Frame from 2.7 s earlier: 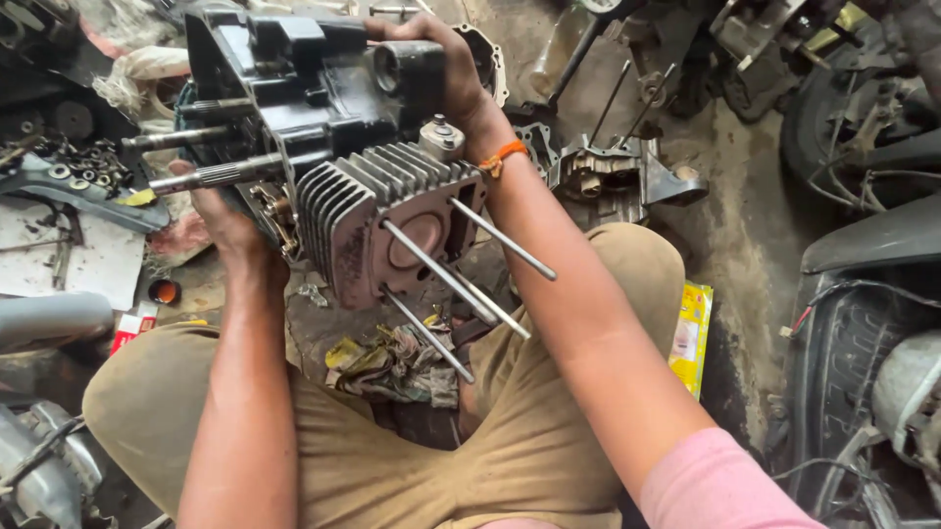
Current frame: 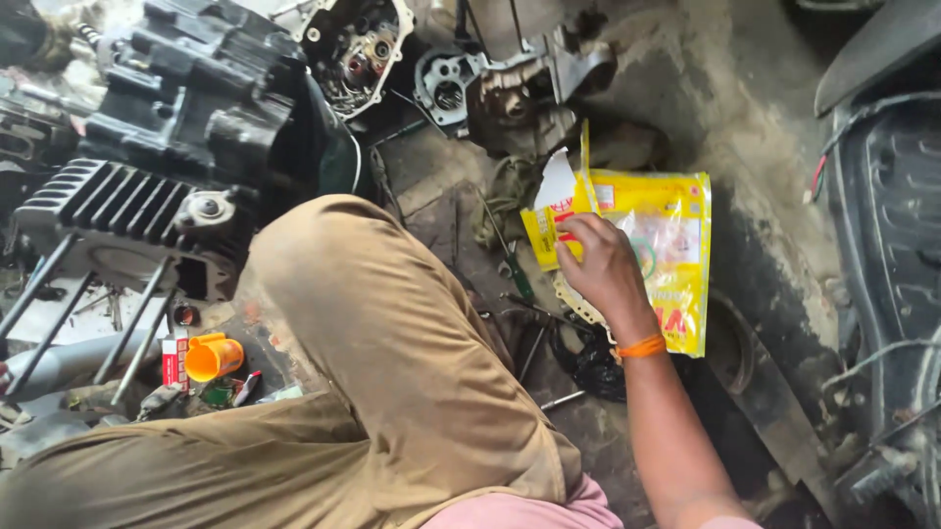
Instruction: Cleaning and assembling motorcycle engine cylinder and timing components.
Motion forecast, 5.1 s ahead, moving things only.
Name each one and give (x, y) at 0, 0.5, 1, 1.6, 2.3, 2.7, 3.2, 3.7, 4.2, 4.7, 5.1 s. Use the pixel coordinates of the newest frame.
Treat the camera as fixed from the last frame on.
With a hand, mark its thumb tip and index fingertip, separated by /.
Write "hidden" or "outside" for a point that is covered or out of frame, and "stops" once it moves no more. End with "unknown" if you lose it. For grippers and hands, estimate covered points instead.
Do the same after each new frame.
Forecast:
engine block with finned cylinder and studs: (169, 154) (169, 154) (169, 154) (169, 154) (241, 167) (261, 173) (121, 166) (136, 207) (122, 174) (122, 162) (122, 162)
right hand: (559, 242)/(562, 226) (557, 133)/(561, 127) (362, 76)/(384, 59) outside (249, 18)/(258, 28) (224, 10)/(209, 19) outside (108, 10)/(112, 22) outside/(130, 3) outside outside

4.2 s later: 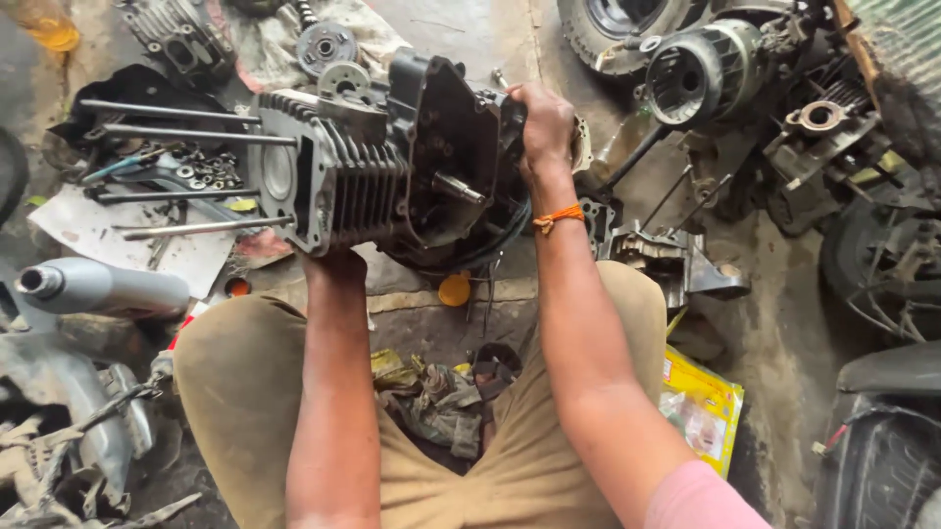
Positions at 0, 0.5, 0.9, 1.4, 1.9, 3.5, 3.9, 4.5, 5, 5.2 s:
engine block with finned cylinder and studs: (397, 165) (404, 158) (404, 158) (404, 158) (404, 158) (404, 158) (404, 158) (486, 124) (579, 132) (611, 126)
black plastic cover holding nuts and gears: (162, 154) (162, 154) (162, 154) (162, 154) (162, 154) (162, 154) (162, 154) (162, 154) (188, 108) (208, 116)
crankcase cover holding bolts: (575, 149) (575, 149) (575, 149) (575, 149) (548, 140) (568, 84) stops
left hand: (292, 203)/(318, 173) (274, 221)/(291, 202) (372, 314)/(358, 304) (456, 332)/(452, 316) (427, 368)/(421, 346) unknown
right hand: (526, 89)/(511, 91) (545, 76)/(545, 66) (841, 116)/(830, 116) (617, 272)/(620, 265) (539, 203)/(540, 197) (607, 319)/(606, 305) (660, 188)/(662, 175) (586, 60)/(578, 58) (549, 108)/(548, 104) (563, 123)/(562, 118)

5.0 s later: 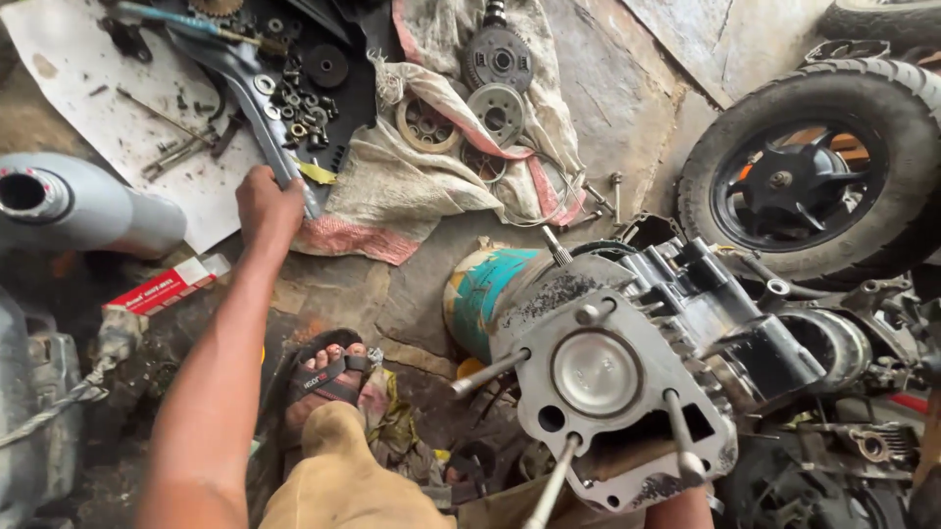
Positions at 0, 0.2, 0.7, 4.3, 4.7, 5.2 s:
engine block with finned cylinder and studs: (662, 360) (681, 362) (656, 385) (608, 329) (598, 330) (598, 330)
black plastic cover holding nuts and gears: (279, 81) (285, 88) (260, 95) stops
left hand: (297, 178)/(281, 178) (269, 182)/(240, 179) (370, 162)/(368, 130) outside outside outside
right hand: (635, 301)/(631, 290) (627, 309)/(624, 298) (653, 384)/(651, 372) (709, 364)/(713, 348) (722, 417)/(731, 402) outside/(609, 511)

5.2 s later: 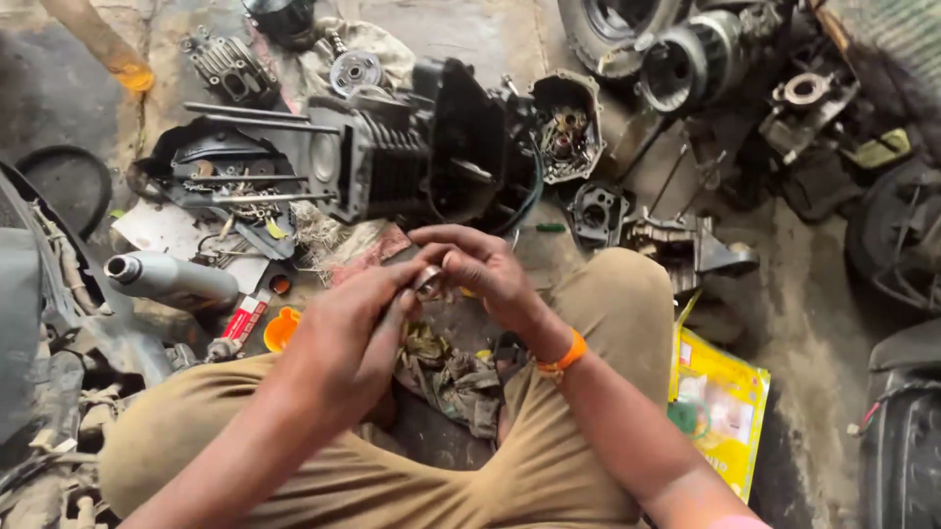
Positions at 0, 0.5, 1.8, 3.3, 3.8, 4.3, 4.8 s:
curved red timing chain guide: (419, 272) (405, 248) (332, 266) (207, 254) (240, 165) (225, 141) (208, 149)
dirty olive and yellow rag: (448, 375) (448, 375) (433, 244) (448, 350) stops
left hand: (395, 295)/(410, 262) (375, 289)/(384, 256) (301, 212)/(326, 215) (42, 208)/(78, 198) (153, 174)/(133, 173) (162, 151)/(141, 155) (129, 163)/(110, 169)
right hand: (438, 257)/(418, 236) (478, 216)/(467, 198) (424, 243)/(410, 228) (397, 351)/(385, 292) (372, 190)/(363, 167) (484, 122)/(480, 115) (457, 144)/(453, 136)

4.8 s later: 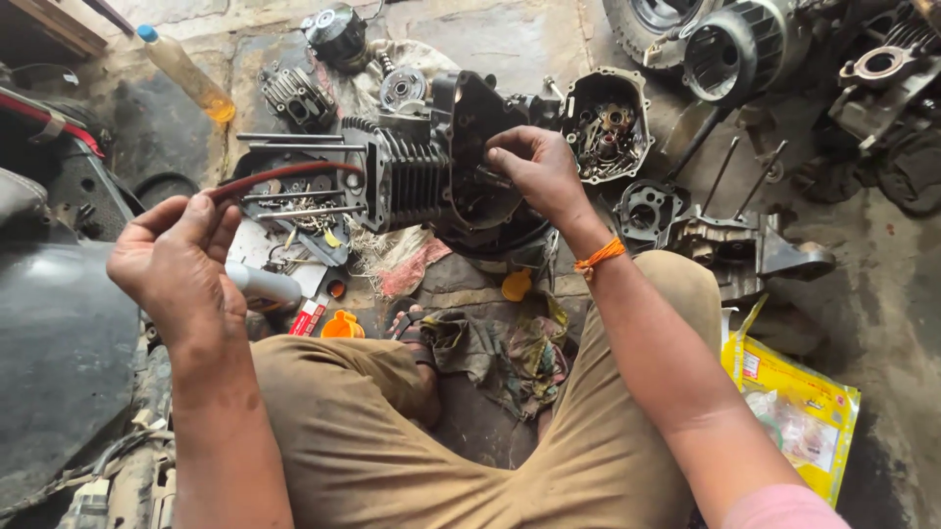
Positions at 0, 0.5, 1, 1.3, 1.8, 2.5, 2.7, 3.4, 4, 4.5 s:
curved red timing chain guide: (265, 176) (268, 188) (263, 219) (274, 251) (298, 219) (268, 184) (273, 186) (340, 173) (343, 186) (345, 187)
left hand: (201, 193)/(186, 199) (211, 209)/(180, 190) (227, 201)/(193, 174) (231, 194)/(228, 166) (192, 126)/(196, 139) (235, 160)/(228, 151) (237, 158)/(233, 143) (304, 151)/(293, 147) (311, 162)/(297, 151) (316, 175)/(308, 162)
right hand: (493, 154)/(489, 146) (496, 156)/(492, 147) (497, 160)/(495, 153) (500, 158)/(498, 148) (383, 244)/(364, 213) (448, 123)/(456, 106) (484, 113)/(481, 110) (472, 147)/(461, 147) (456, 180)/(448, 154) (457, 168)/(454, 154)

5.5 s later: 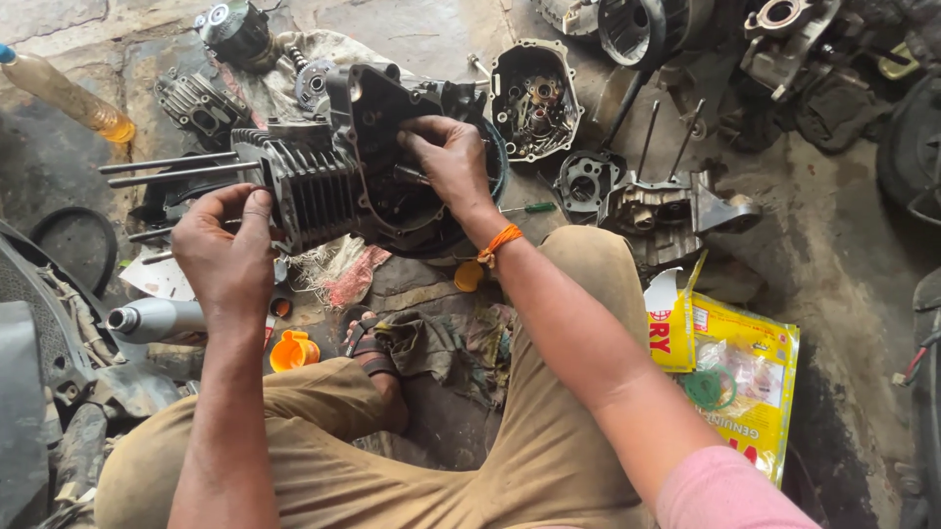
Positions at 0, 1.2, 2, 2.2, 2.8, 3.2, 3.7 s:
dirty olive and yellow rag: (448, 350) (448, 350) (448, 350) (448, 350) (448, 350) (448, 350) (462, 366)
left hand: (262, 193)/(260, 190) (247, 179)/(244, 177) (97, 215)/(90, 208) (180, 203)/(193, 209) (116, 198)/(156, 190) (20, 306)/(70, 269) (152, 284)/(190, 259)
right hand: (402, 137)/(401, 128) (412, 131)/(399, 137) (420, 114)/(409, 132) (417, 110)/(407, 127) (417, 103)/(407, 118) (374, 338)/(377, 334) (470, 361)/(465, 359)

